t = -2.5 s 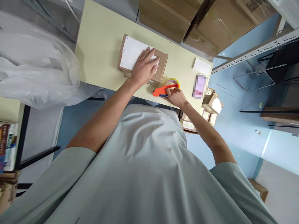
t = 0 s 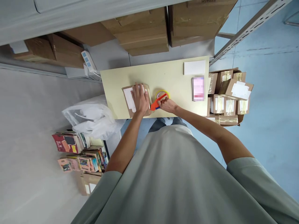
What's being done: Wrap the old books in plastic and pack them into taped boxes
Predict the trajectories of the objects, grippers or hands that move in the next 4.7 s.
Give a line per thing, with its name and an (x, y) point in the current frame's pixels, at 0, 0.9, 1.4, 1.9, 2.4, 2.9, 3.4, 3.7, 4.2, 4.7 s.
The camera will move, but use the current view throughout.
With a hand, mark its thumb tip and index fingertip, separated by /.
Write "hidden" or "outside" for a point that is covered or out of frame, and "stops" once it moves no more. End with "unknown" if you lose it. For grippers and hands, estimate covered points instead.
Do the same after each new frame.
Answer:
small cardboard box with white labels: (136, 100) (139, 100) (137, 102) (137, 104) (138, 104) (136, 103) (130, 101) (129, 101) (95, 112) (95, 112)
orange and blue tape dispenser: (160, 100) (166, 84) (164, 96) (160, 107) (169, 86) (160, 90) (161, 92) (163, 90) (111, 51) outside
left hand: (147, 91)/(143, 83) (154, 100)/(153, 92) (150, 99)/(144, 90) (152, 105)/(151, 99) (154, 108)/(152, 100) (152, 107)/(154, 100) (148, 107)/(153, 100) (146, 109)/(152, 102) (100, 78)/(95, 57) (38, 31)/outside
right hand: (162, 104)/(160, 102) (167, 88)/(165, 85) (166, 98)/(163, 96) (160, 112)/(155, 111) (169, 92)/(170, 87) (159, 96)/(159, 94) (157, 98)/(159, 96) (156, 94)/(161, 93) (98, 60)/(123, 54) outside

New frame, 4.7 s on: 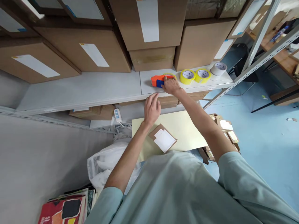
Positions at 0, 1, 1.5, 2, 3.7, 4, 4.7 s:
small cardboard box with white labels: (163, 138) (167, 136) (172, 133) (171, 133) (172, 129) stops
left hand: (158, 101)/(160, 93) (161, 123)/(159, 125) (164, 136)/(161, 134) (169, 133)/(163, 133) (180, 122)/(176, 117) (190, 118)/(188, 113) unknown
right hand: (161, 83)/(165, 78) (180, 135)/(177, 139) (185, 130)/(183, 132) (175, 131)/(181, 133) (200, 119)/(199, 119) (202, 112)/(201, 113) (200, 112)/(198, 113)

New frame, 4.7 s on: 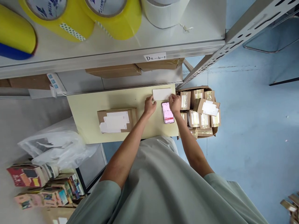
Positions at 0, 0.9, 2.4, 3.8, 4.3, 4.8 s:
white adhesive label: (162, 94) (163, 94) (193, 106) (74, 161) (19, 172) outside
right hand: (170, 95)/(170, 94) (167, 98)/(169, 92) (194, 109)/(189, 111) (85, 172)/(82, 158) (32, 186)/(39, 165) outside/(6, 169)

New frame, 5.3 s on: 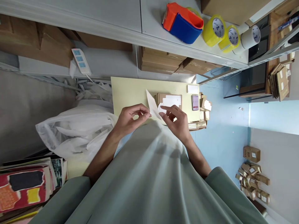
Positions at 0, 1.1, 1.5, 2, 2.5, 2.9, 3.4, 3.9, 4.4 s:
white adhesive label: (155, 107) (161, 109) (163, 114) (159, 116) (151, 110) (95, 96) (7, 112) (165, 105) (184, 106)
label backing paper: hidden hidden hidden hidden hidden (161, 96) (50, 67) hidden hidden
left hand: (151, 115)/(149, 117) (156, 115)/(149, 110) (161, 118)/(155, 114) (160, 119)/(155, 116) (143, 106)/(141, 109) (79, 102)/(82, 112) (25, 129)/(37, 127) (153, 117)/(153, 117) (177, 112)/(173, 106)
right hand: (159, 114)/(159, 108) (154, 118)/(151, 118) (159, 119)/(155, 119) (157, 119)/(154, 120) (156, 114)/(156, 116) (167, 99)/(168, 102) (68, 82)/(81, 86) (177, 82)/(161, 91) (190, 105)/(189, 102)

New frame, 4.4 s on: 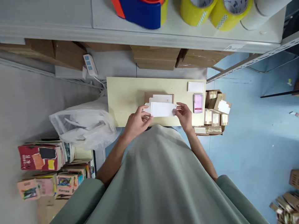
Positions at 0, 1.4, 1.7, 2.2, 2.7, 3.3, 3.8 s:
white adhesive label: (163, 110) (159, 104) stops
left hand: (152, 117)/(150, 109) (151, 105)/(152, 107) (151, 105)/(152, 107) (152, 106)/(150, 106) (151, 106)/(149, 106) (151, 107)/(149, 107) (151, 110)/(148, 107)
right hand: (173, 109)/(176, 105) (169, 103)/(170, 101) (169, 103)/(169, 100) (165, 107)/(164, 107) (155, 107)/(156, 106) (152, 101)/(153, 103) (152, 101)/(153, 102)

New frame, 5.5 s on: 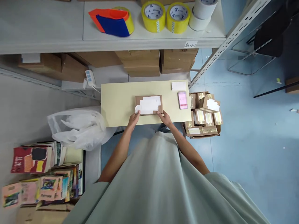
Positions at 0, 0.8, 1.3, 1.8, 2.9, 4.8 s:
small cardboard box with white labels: (149, 105) (169, 125) (203, 137) (213, 113) (213, 113) hidden
white adhesive label: (150, 105) hidden hidden (215, 113) (215, 113) hidden
left hand: (142, 110)/(140, 115) (160, 129)/(160, 132) (198, 140)/(198, 139) (214, 135)/(211, 130) (132, 167)/(133, 161) (27, 203)/(24, 206)

